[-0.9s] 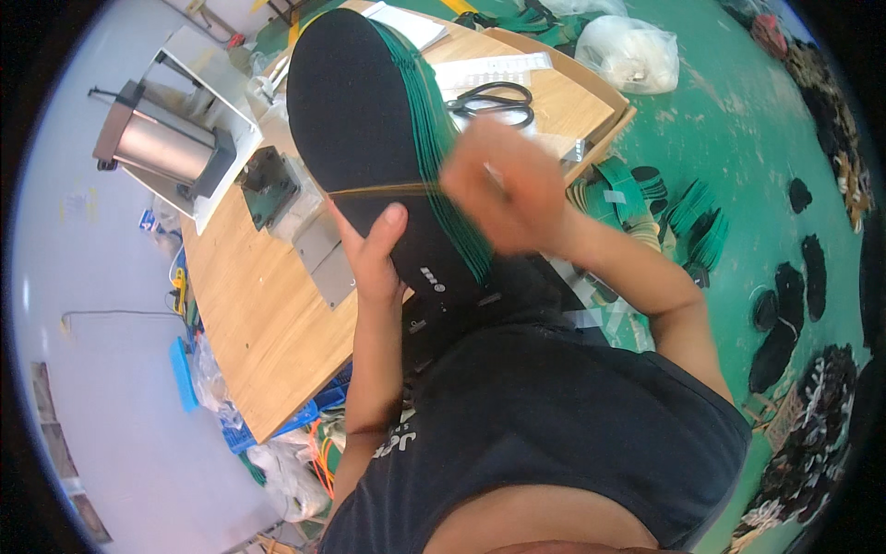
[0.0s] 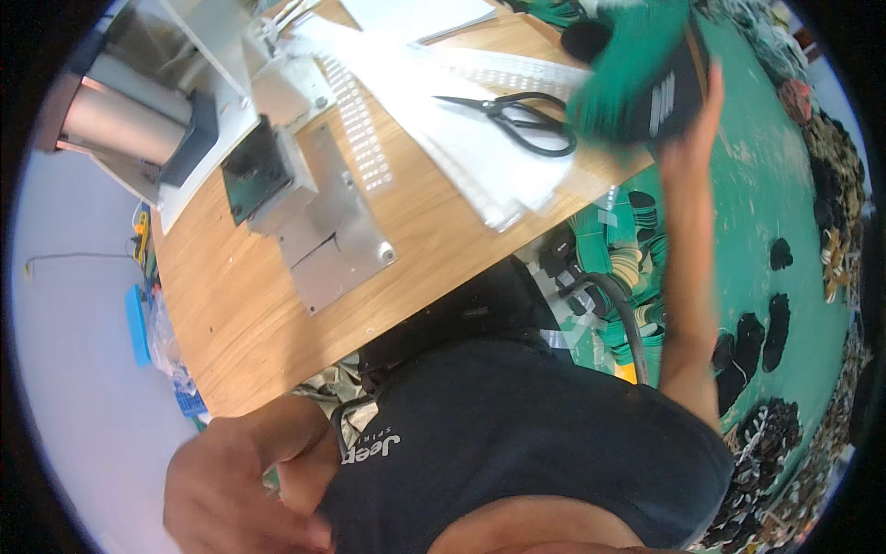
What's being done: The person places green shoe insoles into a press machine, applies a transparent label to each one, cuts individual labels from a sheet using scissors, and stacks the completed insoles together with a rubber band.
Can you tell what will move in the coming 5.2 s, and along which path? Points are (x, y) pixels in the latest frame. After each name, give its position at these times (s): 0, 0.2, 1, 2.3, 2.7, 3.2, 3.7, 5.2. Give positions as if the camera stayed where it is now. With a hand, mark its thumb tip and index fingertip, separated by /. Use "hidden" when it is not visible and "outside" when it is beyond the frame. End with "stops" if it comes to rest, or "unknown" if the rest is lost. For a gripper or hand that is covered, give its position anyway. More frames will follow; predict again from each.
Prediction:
transparent label strip: (360, 125) (360, 125) (297, 253) hidden hidden hidden hidden hidden
black chair with curved armrests: (616, 298) (616, 298) (616, 298) (616, 298) (617, 298) (608, 298) (604, 284) (602, 316)
left hand: outside outside outside (160, 395)/(149, 398) (360, 407)/(362, 402) (332, 414)/(334, 429) (341, 416)/(348, 428) (358, 330)/(357, 324)

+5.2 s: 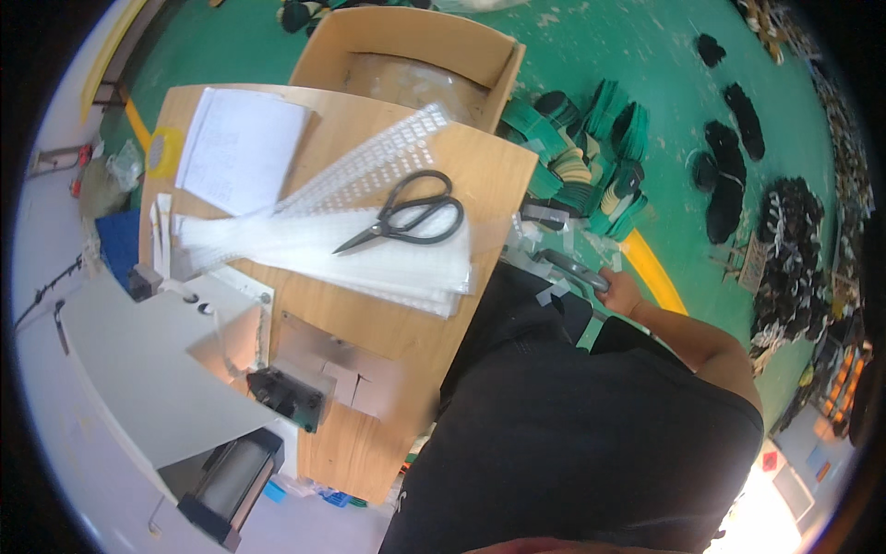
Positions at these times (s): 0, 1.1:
black chair with curved armrests: (570, 269) (670, 324)
left hand: (410, 386)/(406, 382) (453, 371)/(450, 371)
right hand: (599, 292)/(603, 281) (673, 340)/(682, 335)

